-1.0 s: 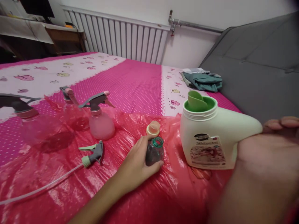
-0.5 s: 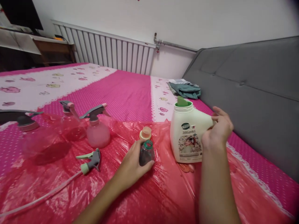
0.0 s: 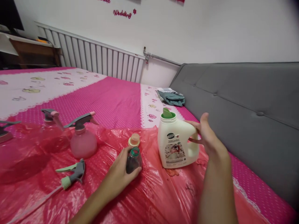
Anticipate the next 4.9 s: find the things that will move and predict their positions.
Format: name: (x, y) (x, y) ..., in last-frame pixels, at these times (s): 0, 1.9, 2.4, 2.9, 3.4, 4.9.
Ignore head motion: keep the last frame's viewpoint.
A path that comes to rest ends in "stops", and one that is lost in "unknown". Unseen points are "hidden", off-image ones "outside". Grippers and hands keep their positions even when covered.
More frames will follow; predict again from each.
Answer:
white detergent jug with green spout: (175, 141) hidden (185, 143) stops

